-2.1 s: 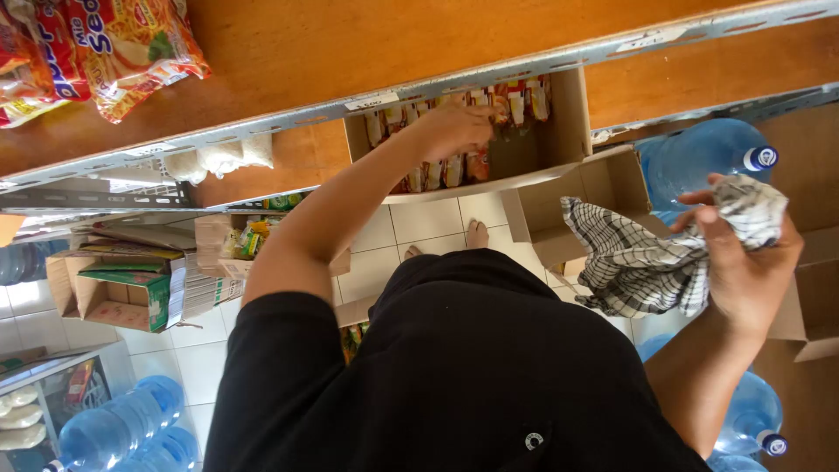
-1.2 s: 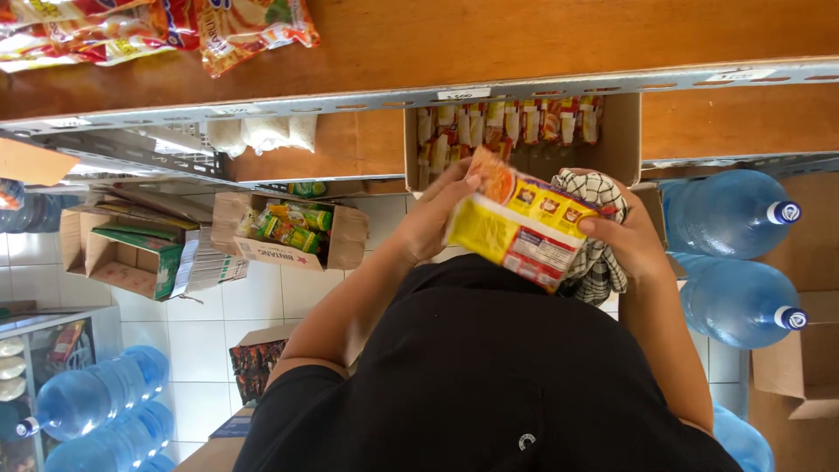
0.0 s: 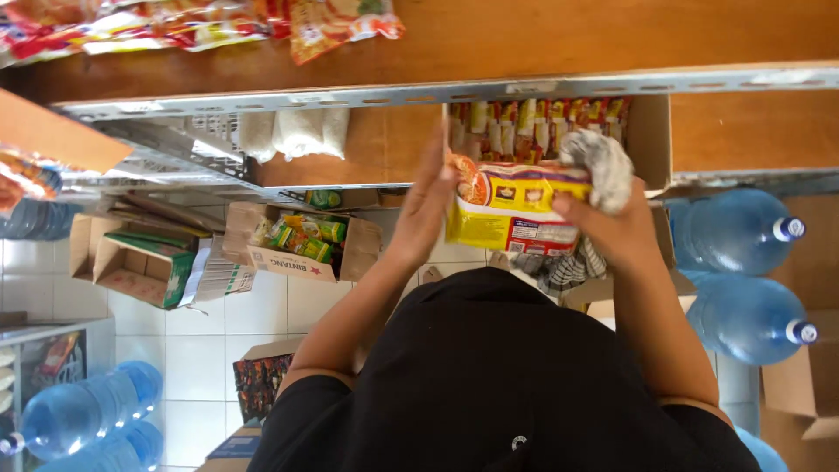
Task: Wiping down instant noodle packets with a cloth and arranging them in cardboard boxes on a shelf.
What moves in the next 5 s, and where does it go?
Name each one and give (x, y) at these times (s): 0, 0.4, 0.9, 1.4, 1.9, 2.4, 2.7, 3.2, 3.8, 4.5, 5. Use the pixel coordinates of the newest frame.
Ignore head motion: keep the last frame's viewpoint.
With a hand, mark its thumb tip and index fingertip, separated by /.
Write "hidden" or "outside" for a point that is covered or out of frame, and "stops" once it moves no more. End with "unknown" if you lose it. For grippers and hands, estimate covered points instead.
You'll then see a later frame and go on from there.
checkered cloth: (593, 197) (446, 205) (386, 211) (445, 235) (430, 63) (453, 95) (649, 200) (711, 263) (725, 202) (625, 133) (662, 209)
red-orange Mie Sedaap noodle packet: (518, 203) (402, 202) (319, 176) (357, 134) outside outside (338, 6) stops
red-orange Mie Sedaap noodle packet: hidden hidden hidden hidden hidden hidden hidden (555, 131) (611, 148) (564, 171) (565, 166)
left hand: (443, 171)/(446, 124) (351, 190)/(412, 170) (258, 188)/(321, 144) (273, 126)/(341, 89) (330, 39)/outside (349, 54)/(280, 5) (454, 175)/(459, 168) (538, 157)/(541, 157) (600, 160)/(591, 157) (538, 181)/(529, 194) (510, 180)/(487, 134)
right hand: (556, 205)/(562, 164) (425, 239)/(406, 179) (356, 289)/(302, 266) (418, 165)/(413, 74) outside outside (794, 161)/(760, 157) (796, 268)/(803, 245) (814, 190)/(799, 159) (622, 157)/(624, 110) (620, 209)/(632, 169)

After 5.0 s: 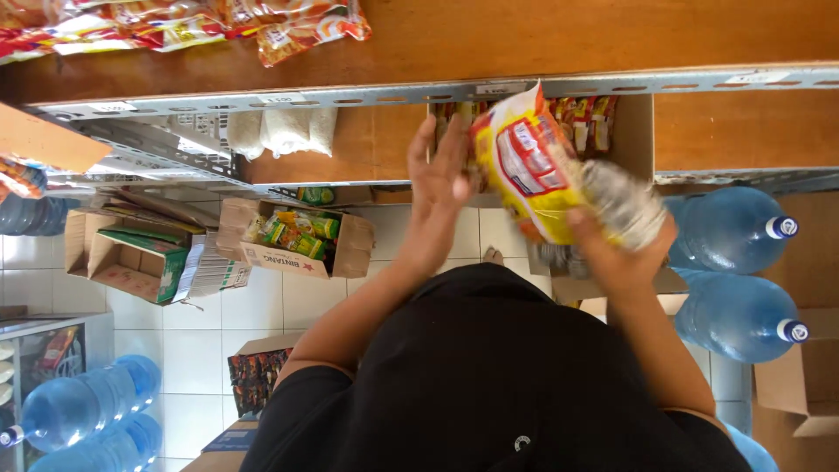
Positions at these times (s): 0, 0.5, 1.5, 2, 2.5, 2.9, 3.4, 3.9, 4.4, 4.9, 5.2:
checkered cloth: (616, 210) (443, 142) (411, 95) (379, 39) (540, 157) (671, 254) (735, 289) (682, 253) (591, 230) (592, 237) (584, 246)
red-orange Mie Sedaap noodle packet: (527, 164) (453, 206) outside outside outside stops
red-orange Mie Sedaap noodle packet: hidden hidden hidden hidden hidden (491, 158) (503, 156) (519, 142) (572, 160) (576, 165) (565, 179)
left hand: (462, 179)/(444, 131) (415, 177)/(457, 153) (155, 19)/outside outside (292, 37)/outside (482, 159)/(486, 145) (521, 143)/(519, 138) (513, 125)/(502, 125) (521, 160)/(517, 137) (511, 180)/(503, 183) (503, 175)/(506, 177)
right hand: (574, 209)/(590, 169) (431, 171)/(437, 105) outside outside unknown

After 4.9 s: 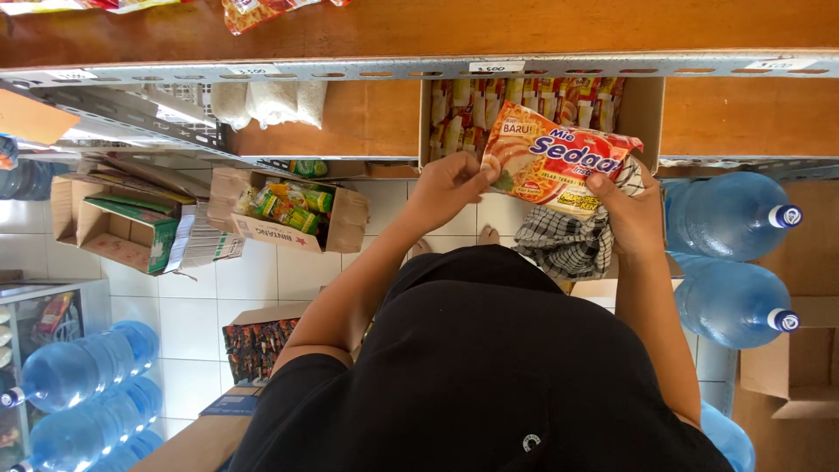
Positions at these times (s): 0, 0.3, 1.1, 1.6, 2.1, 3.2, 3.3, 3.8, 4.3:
checkered cloth: (570, 236) (563, 244) (569, 124) (567, 188) (410, 127) (317, 85) outside (387, 64) (523, 133)
red-orange Mie Sedaap noodle packet: (557, 160) (546, 174) (524, 180) (529, 151) (422, 209) outside outside hidden hidden
left hand: (490, 174)/(483, 176) (480, 169)/(485, 170) (495, 168)/(530, 153) (432, 140)/(436, 108) (394, 166)/(436, 161) outside outside (18, 155)/outside (302, 178)/(327, 165)
right hand: (591, 175)/(599, 149) (585, 186)/(590, 162) (552, 143)/(576, 100) (537, 182)/(580, 132) (413, 153)/(413, 102) outside outside unknown

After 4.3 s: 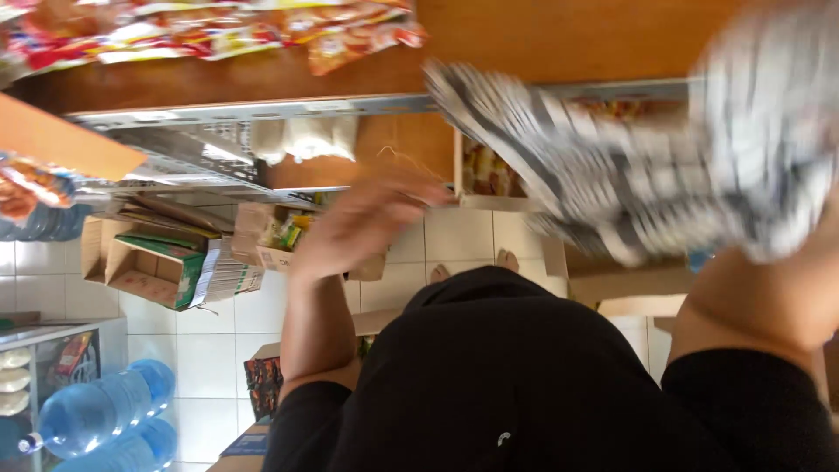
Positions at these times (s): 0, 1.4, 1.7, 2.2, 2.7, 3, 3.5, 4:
checkered cloth: (642, 170) (616, 234) (640, 231) (625, 230) (661, 184) (634, 210) (549, 244) (442, 237)
red-orange Mie Sedaap noodle packet: hidden (582, 187) (609, 177) (593, 182) (565, 192) (582, 197) (502, 177) (399, 171)
left hand: (410, 216)/(430, 203) (535, 152)/(544, 150) (546, 192)/(551, 189) (543, 152)/(561, 143) (537, 190)/(562, 167) (528, 166)/(558, 141) (474, 186)/(501, 158) (388, 211)/(406, 178)
right hand: (773, 62)/(747, 42) (621, 188)/(614, 177) (657, 181)/(650, 164) (645, 187)/(644, 172) (627, 163)/(644, 122) (637, 177)/(622, 161) (522, 276)/(507, 232) (412, 282)/(382, 226)

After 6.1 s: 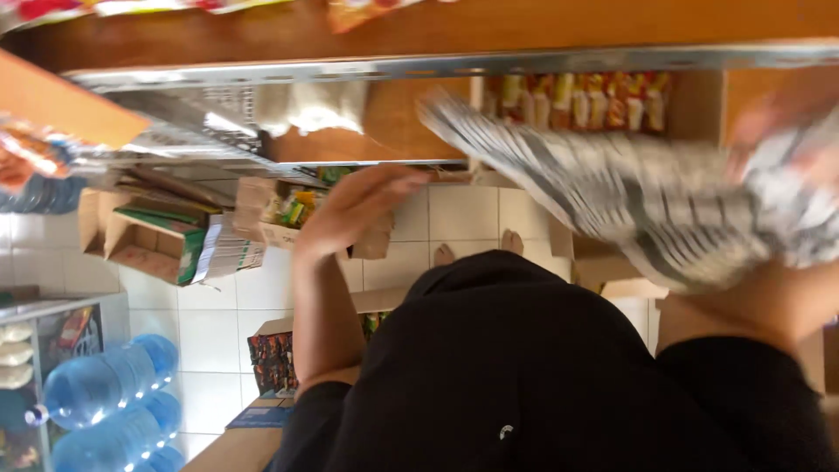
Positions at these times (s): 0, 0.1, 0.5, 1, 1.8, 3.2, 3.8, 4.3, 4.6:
checkered cloth: hidden (680, 243) (694, 258) (715, 235) (634, 215) (594, 138) (696, 166) (480, 136) (441, 211)
red-orange Mie Sedaap noodle packet: hidden (505, 140) (482, 108) (477, 105) (611, 141) (587, 167) (618, 137) (467, 192) (358, 192)
left hand: (394, 180)/(417, 178) (469, 173)/(472, 168) (494, 136)/(487, 136) (488, 135)/(479, 132) (570, 143)/(550, 147) (552, 154)/(558, 125) (511, 162)/(494, 121) (429, 186)/(469, 167) (334, 213)/(374, 174)

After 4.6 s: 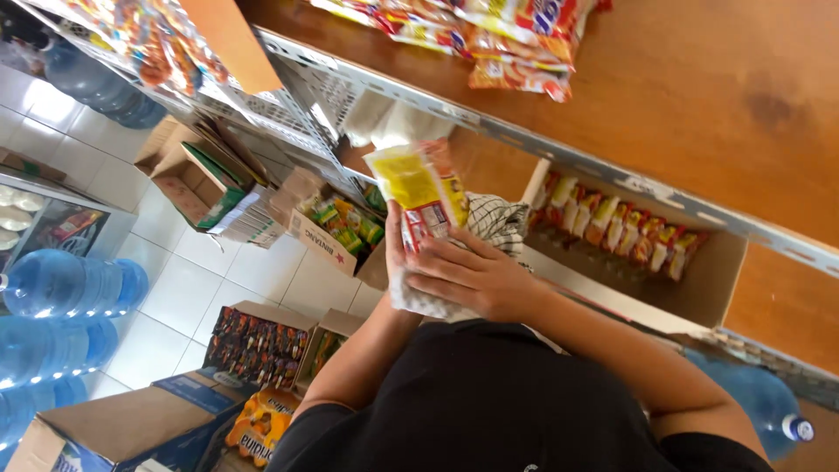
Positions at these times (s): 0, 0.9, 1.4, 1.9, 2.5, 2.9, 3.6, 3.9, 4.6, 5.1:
checkered cloth: (478, 243) hidden hidden (656, 292) (696, 384) (695, 360) (635, 341) (720, 328) (702, 332) (655, 301)
red-orange Mie Sedaap noodle packet: hidden hidden hidden hidden (553, 192) (561, 217) (617, 281) (629, 275) (651, 292) (579, 254)
left hand: (390, 206)/(437, 192) (253, 26)/outside (269, 95)/(261, 58) (441, 161)/(460, 159) (552, 208)/(550, 196) (576, 210)/(567, 207) (595, 239)/(614, 235) (600, 246)/(612, 227) (620, 240)/(639, 227) (550, 227)/(600, 242)

